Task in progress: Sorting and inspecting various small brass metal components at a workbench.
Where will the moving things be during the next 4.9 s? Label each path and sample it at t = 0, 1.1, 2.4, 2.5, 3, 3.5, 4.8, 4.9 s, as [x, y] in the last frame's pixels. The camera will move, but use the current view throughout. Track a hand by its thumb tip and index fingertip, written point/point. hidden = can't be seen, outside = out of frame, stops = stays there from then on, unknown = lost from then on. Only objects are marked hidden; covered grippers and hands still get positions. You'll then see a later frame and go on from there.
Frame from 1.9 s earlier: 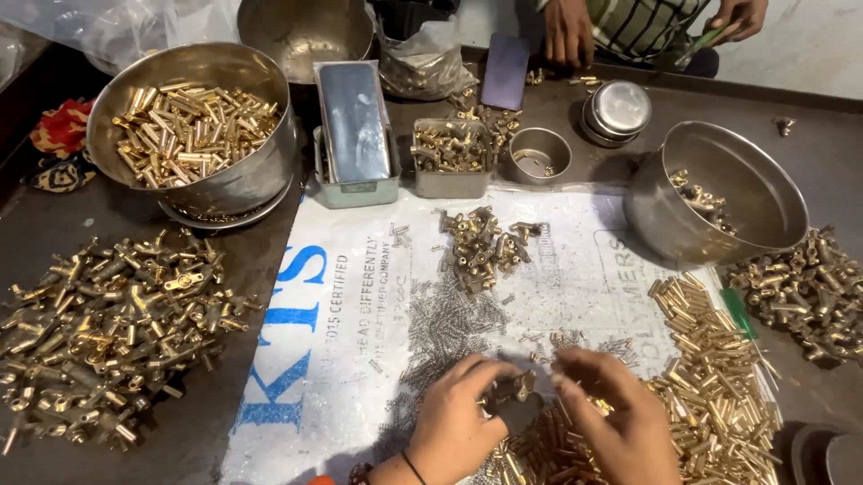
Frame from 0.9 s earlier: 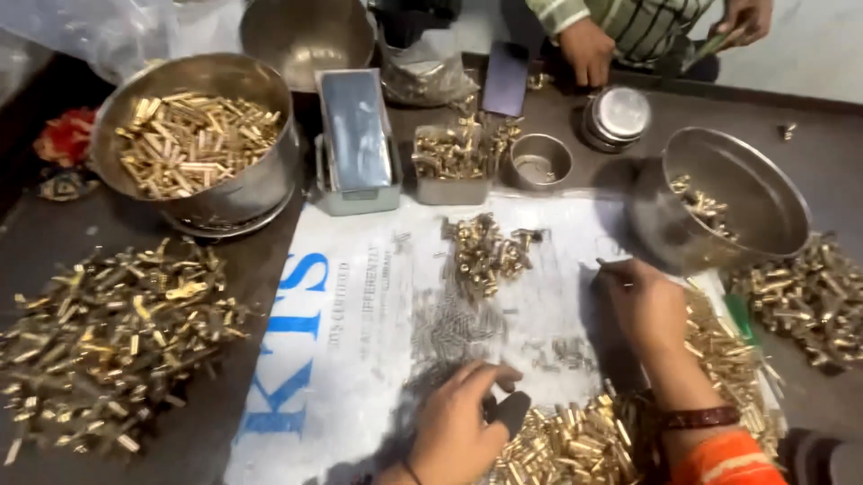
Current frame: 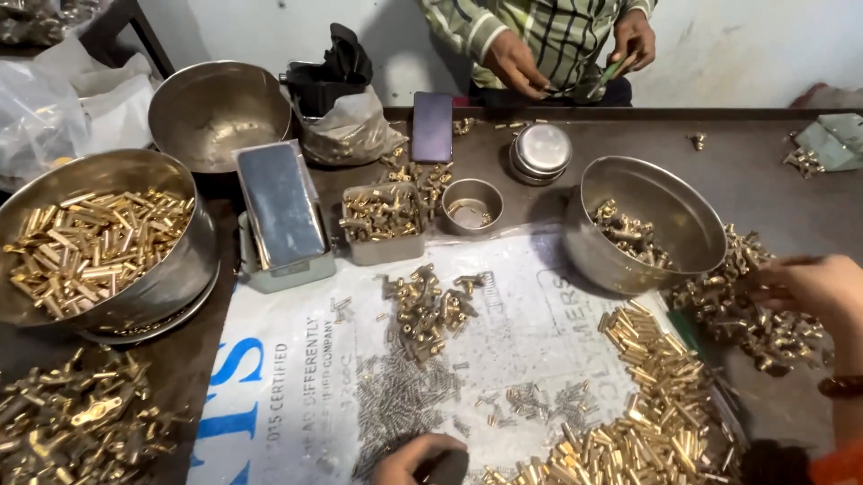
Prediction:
flat black key: [446, 467] [446, 466] outside outside [416, 450] outside outside outside
brass lock cylinder: hidden hidden outside [379, 474] [410, 427] outside stops
left hand: [456, 469]/[459, 444] [443, 471]/[454, 447] outside/[411, 484] outside/[406, 465] [426, 448]/[432, 424] outside outside outside/[465, 484]
right hand: [764, 269]/[763, 273] [719, 306]/[724, 293] outside/[422, 482] outside outside outside outside outside/[452, 484]

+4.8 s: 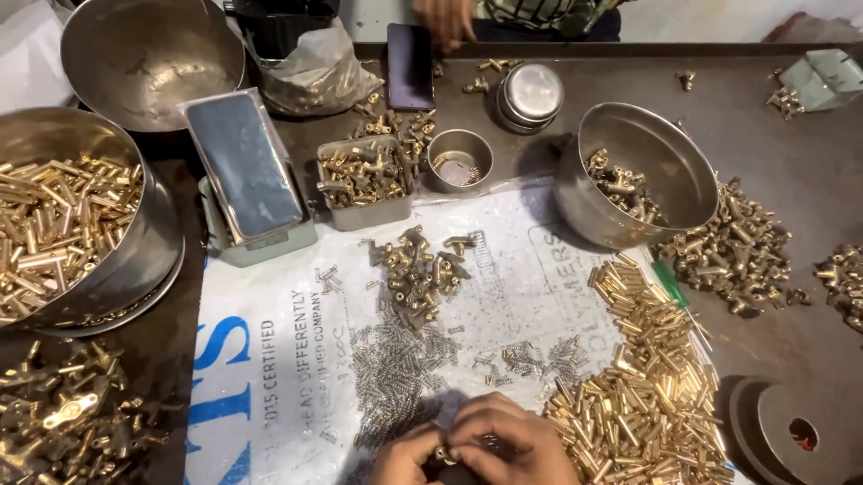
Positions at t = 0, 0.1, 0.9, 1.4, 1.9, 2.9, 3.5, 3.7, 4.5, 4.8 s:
flat black key: [456, 474] [453, 472] [320, 374] [289, 368] [286, 367] [297, 367] stops
brass lock cylinder: [445, 454] [442, 449] [302, 366] [270, 360] [269, 360] [281, 359] [285, 356] stops
flanged brass lock part: hidden hidden hidden hidden [735, 234] [699, 100] [712, 115] [724, 135] [792, 330] [769, 331]
left hand: [455, 475]/[455, 436] [459, 470]/[465, 433] [325, 387]/[322, 345] [290, 380]/[283, 350] [289, 381]/[286, 347] [301, 372]/[298, 347] stops
right hand: [457, 453]/[459, 443] [456, 451]/[458, 440] [704, 253]/[705, 246] [691, 257]/[695, 242] [714, 261]/[718, 249] [710, 102]/[717, 94] [726, 118]/[733, 110] [740, 139]/[745, 131] [797, 323]/[795, 326] [767, 333]/[787, 331]

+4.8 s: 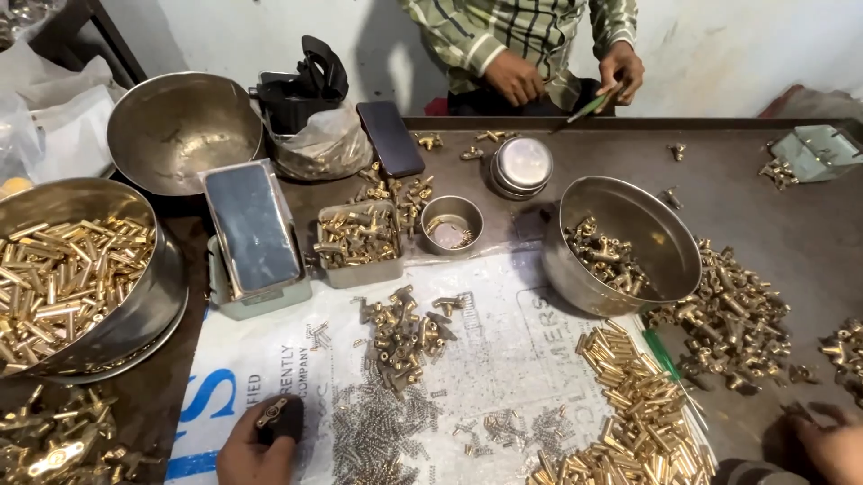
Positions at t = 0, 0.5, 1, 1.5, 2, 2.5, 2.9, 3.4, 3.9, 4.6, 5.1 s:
flat black key: [285, 422] [287, 418] [287, 421] [289, 417] [288, 410] outside outside outside outside outside outside
brass lock cylinder: [271, 411] [273, 408] [272, 411] [276, 407] [273, 401] [395, 474] outside [419, 475] outside outside outside
left hand: [286, 433]/[284, 402] [287, 429]/[286, 399] [286, 433]/[285, 402] [291, 428]/[287, 398] [282, 426]/[284, 392] outside/[408, 462] outside outside/[442, 472] outside/[448, 474] outside/[437, 478] outside
right hand: [794, 413]/[816, 413] [818, 403]/[821, 407] [764, 295]/[763, 302] [736, 246]/[735, 245] [676, 430]/[668, 415] [564, 425]/[556, 406] [469, 422]/[463, 406] [470, 461]/[472, 444] outside outside/[445, 473] outside

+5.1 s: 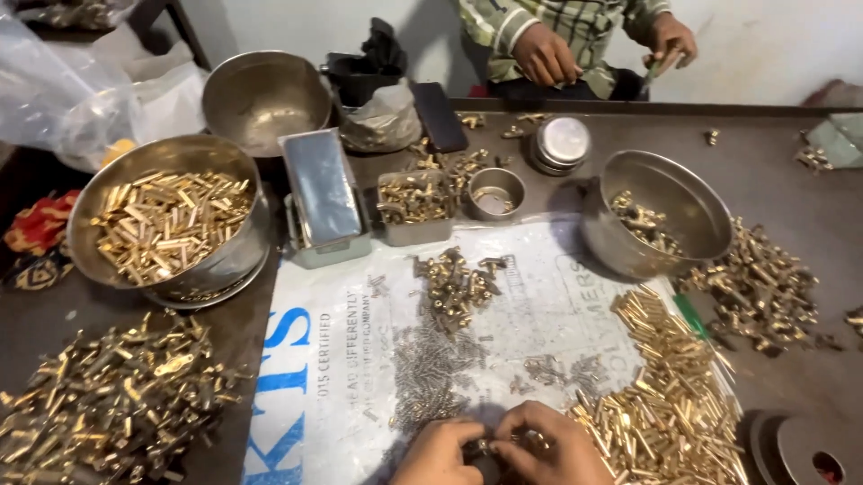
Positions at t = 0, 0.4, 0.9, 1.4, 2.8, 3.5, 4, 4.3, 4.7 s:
flat black key: [484, 467] [482, 470] [484, 459] [462, 429] [469, 446] [472, 445] [483, 450] [493, 460] [480, 439]
brass lock cylinder: [479, 446] [477, 450] [477, 434] hidden [463, 423] [462, 422] [531, 381] [493, 436] [486, 433]
left hand: [476, 468]/[488, 437] [477, 474]/[495, 444] [479, 461]/[499, 430] [479, 433]/[491, 429] [477, 452]/[489, 425] [474, 447]/[482, 417] [489, 450]/[496, 424] [492, 465]/[499, 440] [485, 441]/[496, 455]
right hand: [501, 446]/[505, 426] [495, 452]/[500, 439] [498, 441]/[496, 428] [581, 405]/[574, 378] [572, 392]/[565, 363] [502, 422]/[493, 402] [551, 389]/[542, 377] [520, 432]/[513, 424] [512, 418]/[503, 407]

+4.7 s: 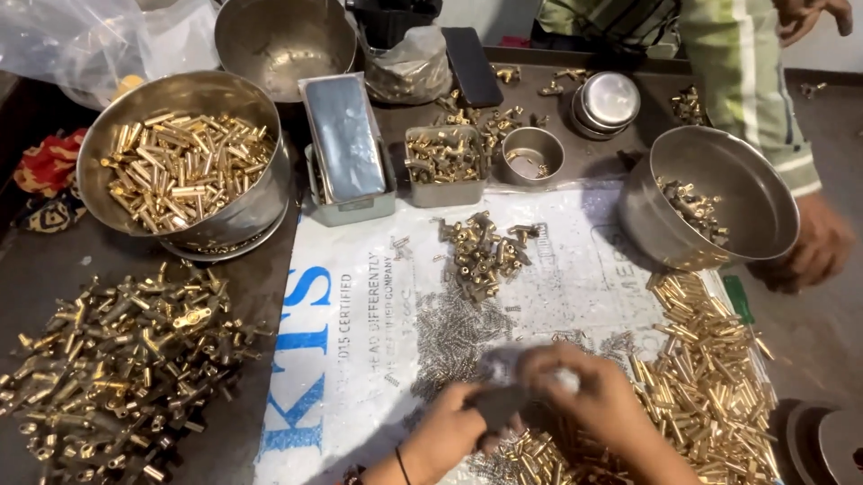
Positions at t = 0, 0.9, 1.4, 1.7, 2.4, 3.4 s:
flat black key: [500, 404] [474, 367] [488, 362] [499, 376] [501, 397] [479, 383]
brass lock cylinder: [506, 398] [491, 390] hidden hidden hidden hidden
left hand: [506, 407]/[516, 421] [472, 377]/[485, 383] [490, 369]/[509, 375] [511, 370]/[512, 396] [505, 388]/[501, 365] [474, 381]/[489, 346]
right hand: [535, 387]/[527, 375] [509, 403]/[506, 385] [516, 380]/[519, 368] [533, 233]/[523, 211] [524, 300]/[520, 292] [537, 330]/[530, 313]

